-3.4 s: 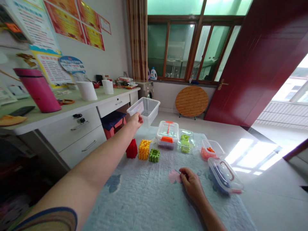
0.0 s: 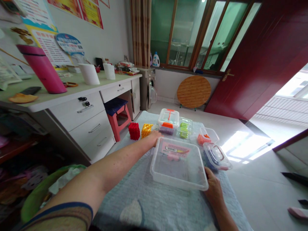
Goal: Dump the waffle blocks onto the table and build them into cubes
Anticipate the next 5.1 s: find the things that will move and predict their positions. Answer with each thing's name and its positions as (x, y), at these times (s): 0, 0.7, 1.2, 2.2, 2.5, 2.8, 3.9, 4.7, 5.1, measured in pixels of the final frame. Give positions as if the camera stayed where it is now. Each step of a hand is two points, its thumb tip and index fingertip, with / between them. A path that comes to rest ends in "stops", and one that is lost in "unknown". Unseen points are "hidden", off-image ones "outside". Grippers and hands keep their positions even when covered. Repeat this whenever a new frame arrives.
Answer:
stack of green waffle blocks: hidden hidden hidden (150, 154) (150, 154) (150, 155) (189, 162) (182, 163) (182, 162)

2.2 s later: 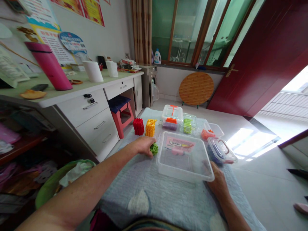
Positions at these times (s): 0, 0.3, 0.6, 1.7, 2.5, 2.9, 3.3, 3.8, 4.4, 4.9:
stack of green waffle blocks: (154, 148) (155, 148) (154, 150) (193, 156) (186, 157) (186, 156) (186, 155) (188, 155) stops
left hand: (152, 158)/(155, 146) (153, 158)/(154, 146) (150, 156)/(153, 149) (190, 166)/(192, 156) (182, 164)/(183, 157) (186, 161)/(189, 161) (185, 161)/(184, 160) (186, 168)/(189, 169) (189, 178)/(189, 177) (187, 172)/(188, 176)

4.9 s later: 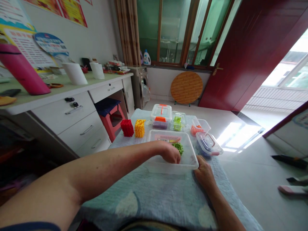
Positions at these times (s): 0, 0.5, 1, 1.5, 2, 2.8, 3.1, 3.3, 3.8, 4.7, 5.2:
stack of yellow waffle blocks: (140, 123) (140, 123) (141, 123) (141, 123) (141, 121) (174, 155) (171, 157) (170, 159) (168, 158) (178, 159) (178, 160)
left hand: (174, 167)/(175, 171) (139, 128)/(145, 113) (137, 132)/(144, 113) (137, 131)/(144, 113) (138, 128)/(145, 111) (170, 163)/(179, 154) (168, 169)/(169, 162) (170, 171)/(168, 164) (169, 165)/(171, 155) (178, 161)/(181, 159) unknown
right hand: (193, 163)/(189, 160) (193, 163)/(189, 160) (193, 162)/(188, 159) (193, 162)/(188, 160) (193, 163)/(188, 160) (194, 163)/(189, 159) (194, 163)/(189, 158) (194, 163)/(189, 159) (194, 163)/(189, 159) (193, 164)/(188, 160) (188, 167)/(187, 172)

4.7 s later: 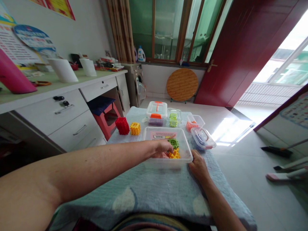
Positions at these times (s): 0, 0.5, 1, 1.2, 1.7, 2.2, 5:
stack of yellow waffle blocks: (135, 128) (135, 128) (135, 128) (135, 128) (136, 127) (137, 129) (160, 150)
right hand: (189, 158)/(184, 155) (183, 161)/(182, 166) (181, 163)/(181, 168) (182, 163)/(182, 167) (184, 161)/(182, 164) stops

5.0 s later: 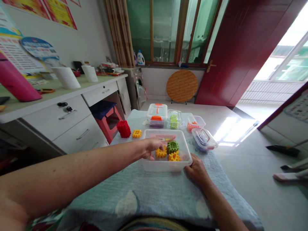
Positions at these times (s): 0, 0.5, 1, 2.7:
left hand: (165, 151)/(164, 146) (166, 152)/(172, 148) (170, 151)/(175, 147) (141, 136)/(145, 131)

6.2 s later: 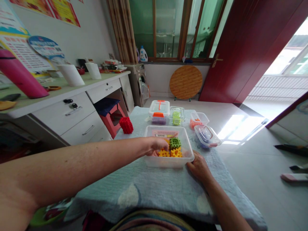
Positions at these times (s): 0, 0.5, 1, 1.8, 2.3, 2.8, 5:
stack of red waffle blocks: (126, 123) (126, 123) (126, 123) (126, 122) hidden hidden (165, 151)

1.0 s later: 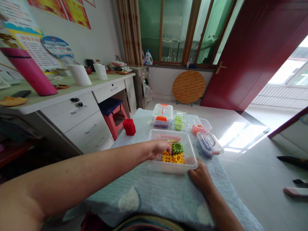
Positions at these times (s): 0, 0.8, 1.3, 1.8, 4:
stack of red waffle blocks: (128, 124) (130, 124) hidden hidden (167, 155)
left hand: (172, 153)/(174, 144) (127, 132)/(133, 114) unknown

